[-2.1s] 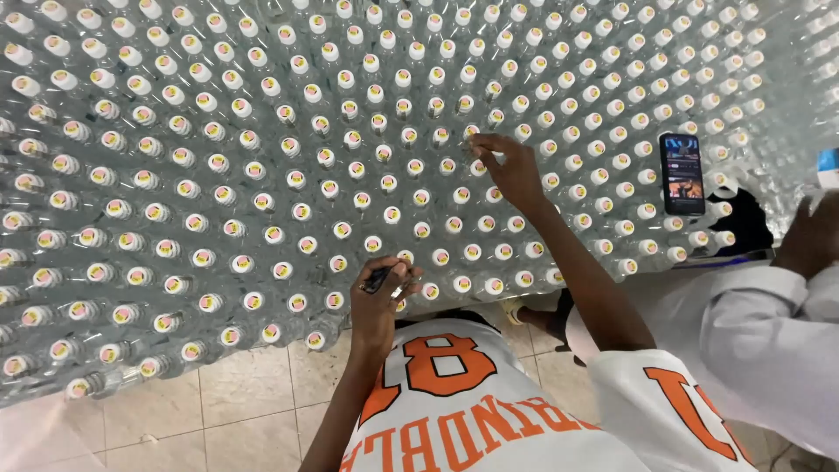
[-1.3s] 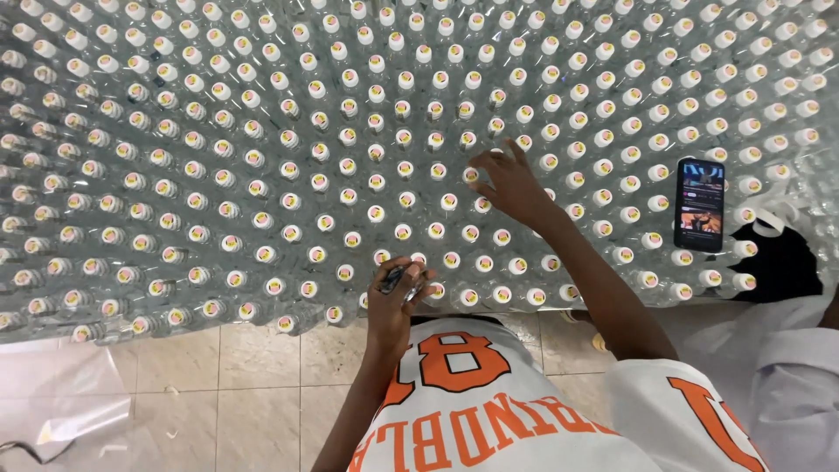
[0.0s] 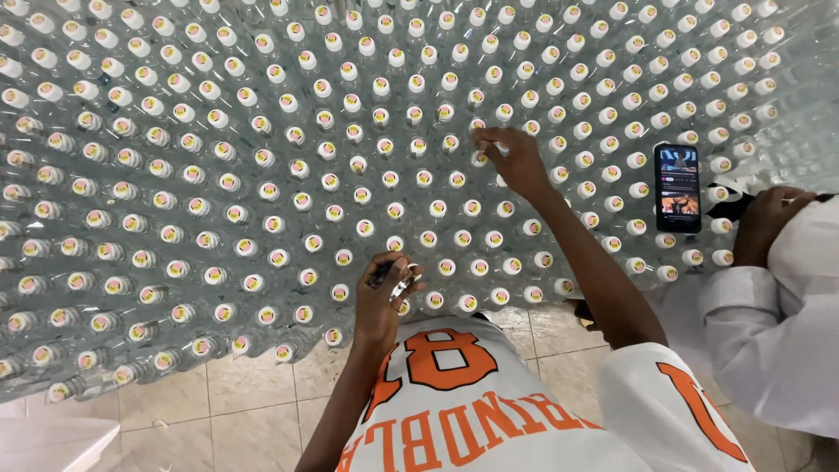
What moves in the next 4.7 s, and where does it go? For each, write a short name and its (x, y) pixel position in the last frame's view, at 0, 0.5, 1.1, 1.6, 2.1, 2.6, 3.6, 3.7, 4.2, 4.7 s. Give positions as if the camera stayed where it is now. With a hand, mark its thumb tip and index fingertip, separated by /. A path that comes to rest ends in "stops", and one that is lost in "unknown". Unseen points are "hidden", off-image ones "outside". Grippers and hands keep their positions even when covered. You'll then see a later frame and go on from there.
bundle of plastic cap seals: (391, 278) (388, 278) (403, 254) (417, 272) (394, 286) (372, 302) (377, 299) (377, 298) (381, 300) (387, 302)
left hand: (401, 263)/(401, 258) (398, 261)/(399, 257) (406, 237)/(412, 235) (417, 249)/(428, 232) (413, 281)/(412, 260) (383, 289)/(386, 272) (389, 287)/(391, 269) (390, 288)/(390, 270) (391, 288)/(393, 271) (397, 291)/(398, 273)
right hand: (484, 142)/(473, 133) (477, 161)/(480, 150) (475, 169)/(473, 146) (428, 261)/(427, 235) (433, 265)/(429, 245) (433, 197)/(422, 188) (438, 216)/(431, 192) (439, 218)/(435, 192) (438, 219)/(436, 207) (435, 217)/(431, 196)

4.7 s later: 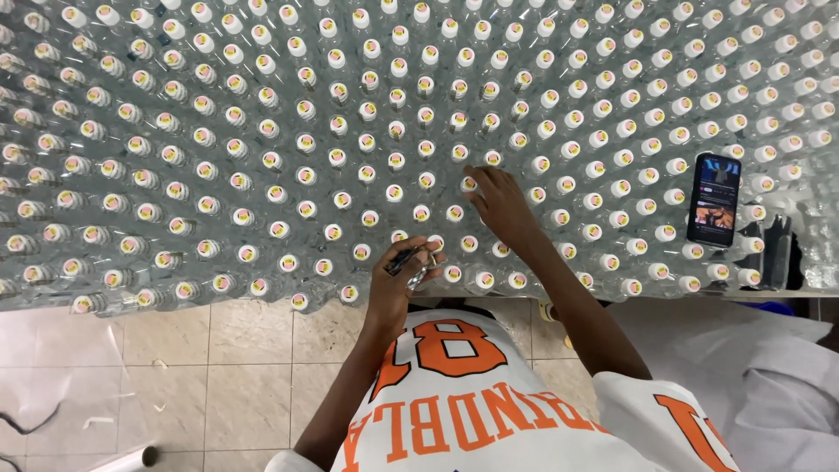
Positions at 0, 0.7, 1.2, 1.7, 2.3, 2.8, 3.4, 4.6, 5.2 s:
bundle of plastic cap seals: (409, 265) (481, 274) (500, 291) (453, 303) (402, 300) (400, 297) (414, 287) (416, 277) (468, 276)
clear plastic cap seal: hidden hidden (534, 282) (473, 206) (456, 217) (455, 215) (417, 222) hidden hidden
left hand: (421, 255)/(424, 239) (491, 260)/(498, 244) (519, 279)/(516, 266) (466, 285)/(463, 275) (413, 283)/(416, 275) (411, 283)/(417, 272) (415, 282)/(420, 257) (436, 263)/(436, 255) (482, 260)/(476, 253)
right hand: (466, 192)/(465, 170) (499, 261)/(503, 242) (524, 287)/(523, 260) (479, 205)/(475, 195) (459, 223)/(461, 210) (453, 223)/(448, 202) (430, 268)/(435, 247) (496, 209)/(489, 196) (513, 198)/(506, 191)

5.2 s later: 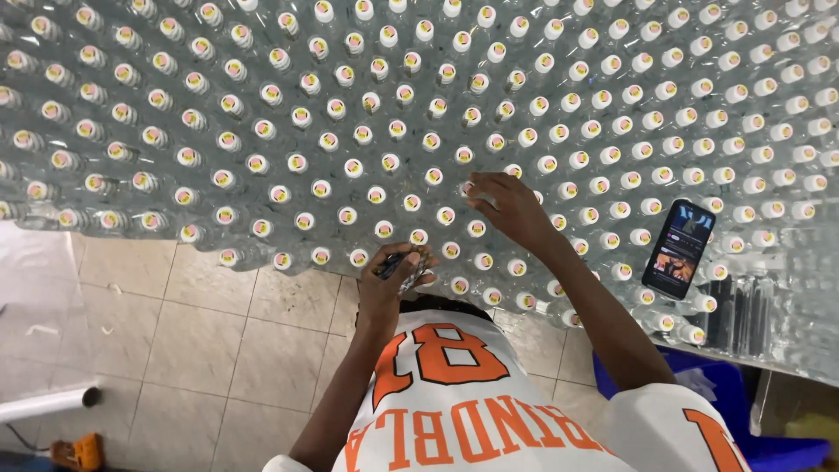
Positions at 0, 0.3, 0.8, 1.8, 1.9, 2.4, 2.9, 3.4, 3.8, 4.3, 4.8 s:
bundle of plastic cap seals: (400, 269) (416, 282) (413, 288) (366, 301) (371, 300) (336, 289) (308, 305) (310, 315) (321, 312) (315, 328) (331, 317)
left hand: (416, 256)/(415, 247) (428, 270)/(426, 262) (422, 278)/(422, 267) (393, 305)/(395, 288) (396, 310)/(397, 290) (353, 277)/(359, 269) (321, 288)/(329, 280) (319, 299)/(327, 288) (333, 295)/(340, 284) (335, 325)/(337, 308) (355, 312)/(353, 300)
right hand: (471, 199)/(466, 191) (471, 199)/(472, 188) (468, 205)/(474, 184) (403, 307)/(401, 275) (405, 305)/(405, 273) (396, 239)/(389, 222) (382, 235)/(379, 223) (382, 247)/(388, 245) (365, 280)/(368, 273) (356, 308)/(352, 284) (360, 322)/(356, 288)

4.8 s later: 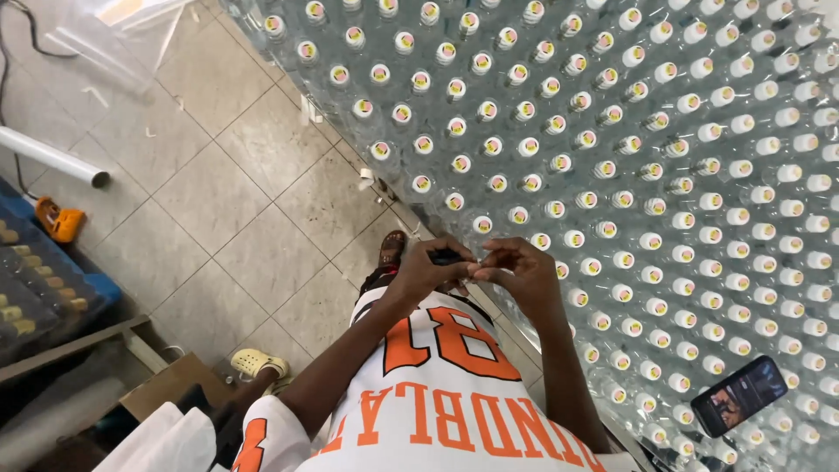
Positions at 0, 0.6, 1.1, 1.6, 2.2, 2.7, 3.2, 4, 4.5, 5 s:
bundle of plastic cap seals: (447, 258) (430, 247) (430, 248) (452, 246) (443, 245) (417, 244) (406, 241) (421, 242) (487, 255) (508, 259)
left hand: (476, 268)/(473, 257) (458, 246)/(459, 243) (458, 253)/(460, 245) (476, 258)/(473, 217) (464, 258)/(466, 217) (442, 256)/(446, 242) (430, 252)/(436, 239) (447, 252)/(450, 239) (514, 271)/(512, 262) (534, 276)/(532, 269)
right hand: (472, 279)/(484, 249) (496, 214)/(497, 201) (478, 239)/(489, 229) (477, 231)/(489, 209) (481, 236)/(481, 203) (470, 248)/(511, 204) (461, 236)/(505, 187) (476, 236)/(514, 179) (505, 280)/(518, 252) (535, 281)/(550, 265)

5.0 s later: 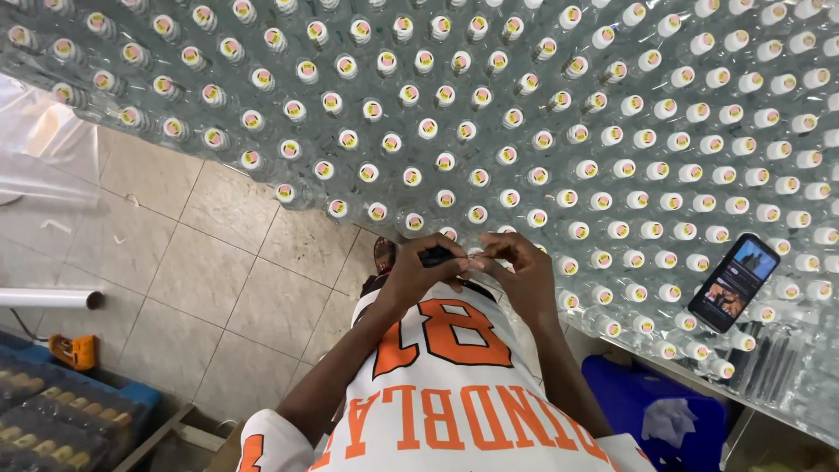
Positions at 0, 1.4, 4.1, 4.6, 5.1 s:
bundle of plastic cap seals: (438, 254) (403, 262) hidden (413, 279) (433, 357)
left hand: (468, 262)/(466, 254) (432, 263)/(432, 257) unknown
right hand: (473, 264)/(483, 242) (476, 224)/(479, 201) outside outside outside

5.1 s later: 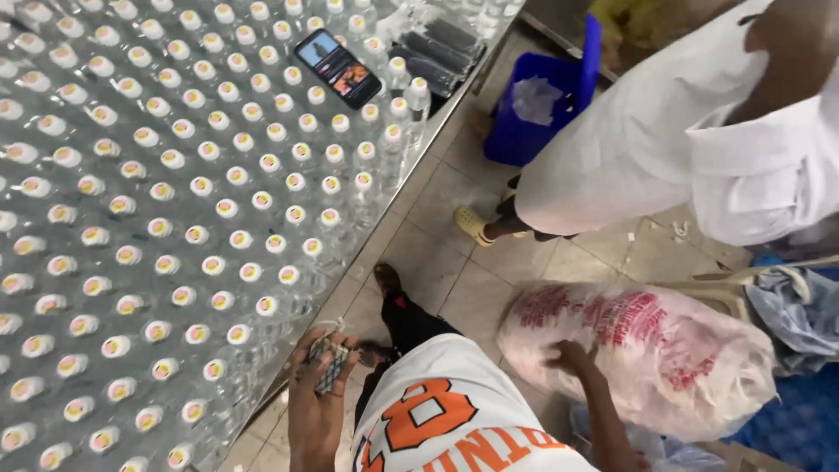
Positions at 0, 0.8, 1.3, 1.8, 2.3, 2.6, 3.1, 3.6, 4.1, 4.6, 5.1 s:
bundle of plastic cap seals: (329, 363) (318, 388) (308, 371) (237, 439) (171, 461) (173, 454) (183, 433) (195, 398) (222, 353) (235, 338) (229, 369)
clear plastic cap seal: hidden hidden (314, 334) (209, 346) (219, 340) (224, 335) (224, 341) (227, 335) hidden hidden hidden
left hand: (324, 354)/(320, 334) (336, 366)/(331, 361) (319, 349)/(318, 342) (240, 411)/(247, 402) (181, 434)/(189, 425) (182, 432)/(192, 420) (188, 408)/(197, 400) (182, 379)/(195, 366) (186, 345)/(195, 316) (247, 324)/(244, 304) (239, 344)/(242, 334)
right hand: (558, 348)/(564, 349) (339, 372)/(333, 350) (331, 342)/(309, 321) (213, 337)/(194, 328) (218, 327)/(205, 323) (224, 326)/(214, 317) (231, 345)/(222, 339) (238, 342)/(224, 330) (223, 339)/(209, 315) (259, 306)/(247, 297) (258, 304)/(246, 300)

